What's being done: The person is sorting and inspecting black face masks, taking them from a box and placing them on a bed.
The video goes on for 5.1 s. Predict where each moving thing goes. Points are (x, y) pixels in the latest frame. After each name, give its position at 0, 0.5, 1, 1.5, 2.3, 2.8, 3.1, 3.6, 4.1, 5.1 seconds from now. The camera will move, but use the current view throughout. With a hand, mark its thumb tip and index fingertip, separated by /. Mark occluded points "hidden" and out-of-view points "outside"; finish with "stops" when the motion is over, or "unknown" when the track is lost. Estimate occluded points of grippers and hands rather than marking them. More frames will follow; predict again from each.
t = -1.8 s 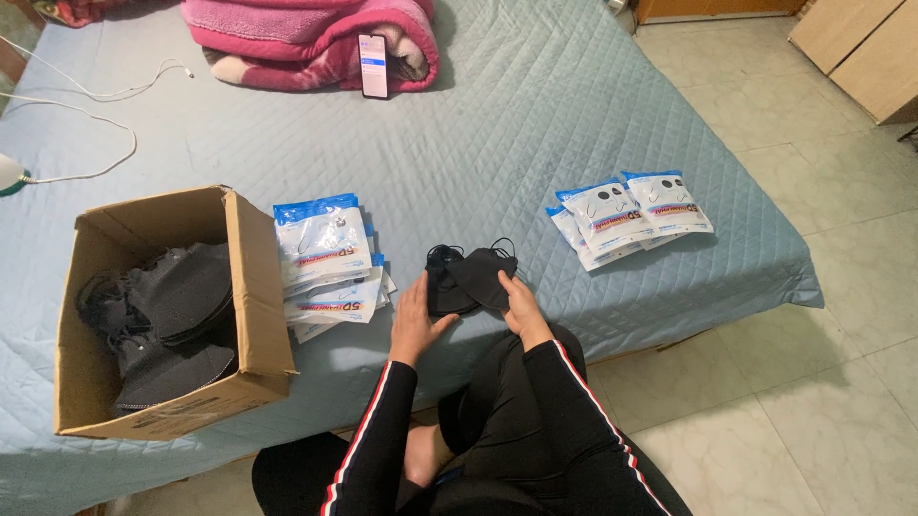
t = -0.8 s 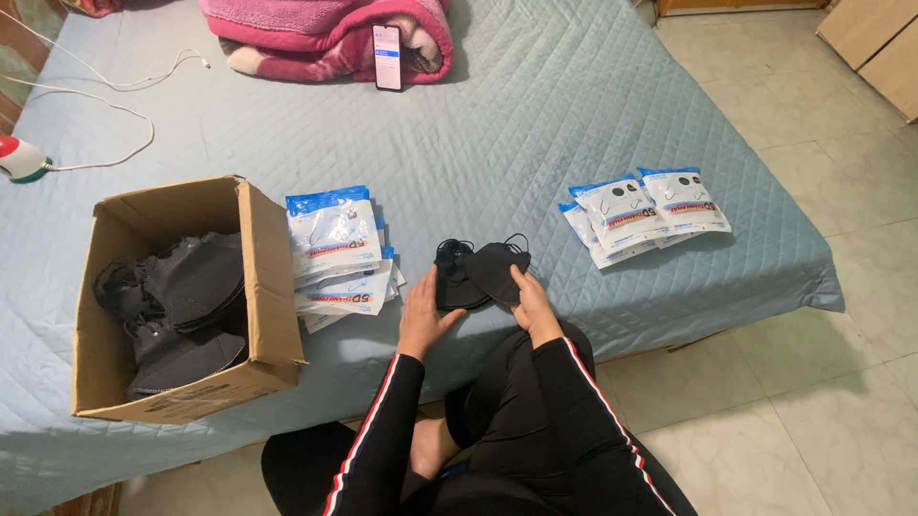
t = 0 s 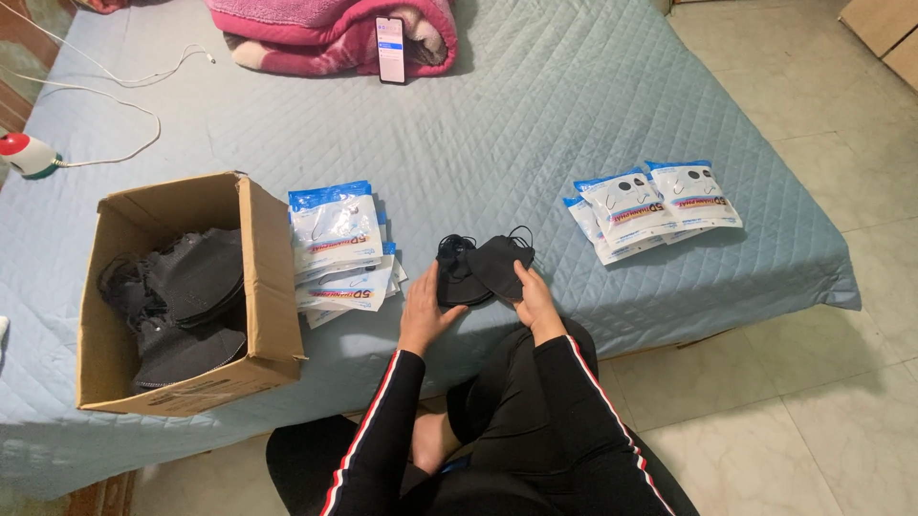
bunch of black face masks: (501, 265) (501, 267) (500, 267) (512, 261) (481, 266) (488, 268) (500, 258) (504, 251) (504, 254) (493, 260)
black face mask: hidden hidden hidden hidden hidden (468, 266) (466, 250) (452, 276) (458, 281) (458, 281)
left hand: (467, 309)/(435, 260) (465, 310)/(434, 260) (465, 309)/(433, 259) (464, 309)/(433, 259) (464, 281)/(440, 249) (461, 273)/(458, 264) (443, 261)/(441, 255) (428, 288)/(422, 275) (467, 305)/(435, 260) (467, 307)/(436, 260)
right hand: (517, 258)/(515, 259) (518, 259)/(513, 257) (518, 256)/(514, 256) (525, 248)/(536, 260) (496, 258)/(482, 262) (495, 256)/(482, 263) (506, 252)/(496, 253) (523, 248)/(517, 247) (522, 250)/(518, 250) (510, 253)/(504, 249)

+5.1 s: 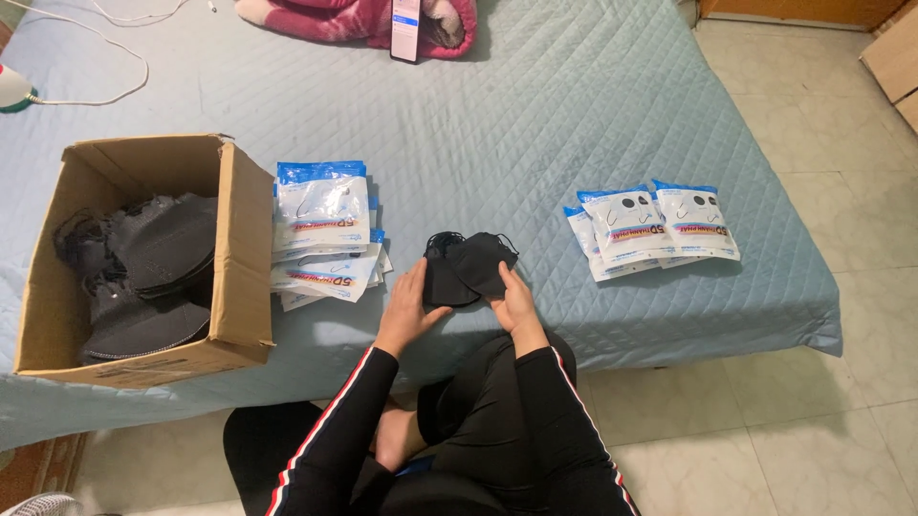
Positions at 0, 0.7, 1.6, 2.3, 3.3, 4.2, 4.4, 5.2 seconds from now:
bunch of black face masks: (483, 264) (480, 266) (483, 263) (495, 259) (477, 269) (485, 269) (501, 252) (489, 262)
black face mask: hidden hidden hidden hidden (458, 268) (447, 247) (444, 258) (443, 279)
left hand: (450, 309)/(424, 258) (451, 310)/(423, 257) (449, 311)/(422, 257) (447, 312)/(419, 258) (448, 283)/(440, 266) (409, 248)/(407, 243) (409, 268)/(405, 262) (413, 280)/(400, 264)
right hand: (502, 259)/(496, 253) (503, 262)/(493, 254) (505, 261)/(495, 253) (518, 257)/(508, 251) (487, 264)/(474, 266) (498, 262)/(493, 257) (521, 257)/(519, 254) (513, 257)/(504, 255)

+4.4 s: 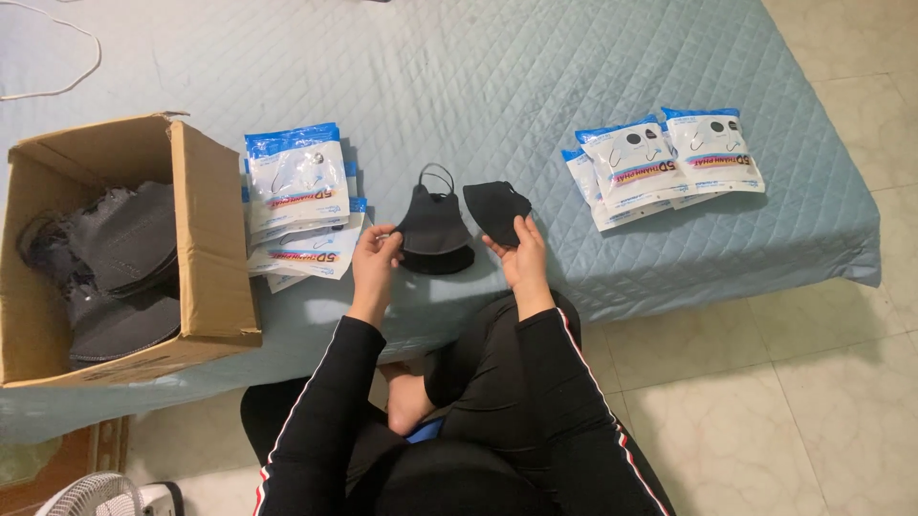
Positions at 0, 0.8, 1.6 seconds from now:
bunch of black face masks: (496, 209) (483, 222) (461, 238)
black face mask: (433, 222) (435, 244) hidden
left hand: (397, 236)/(392, 230) (404, 248)/(390, 231) (429, 245)/(425, 231)
right hand: (518, 214)/(516, 210) (508, 215)/(499, 212) (488, 228)/(474, 224)

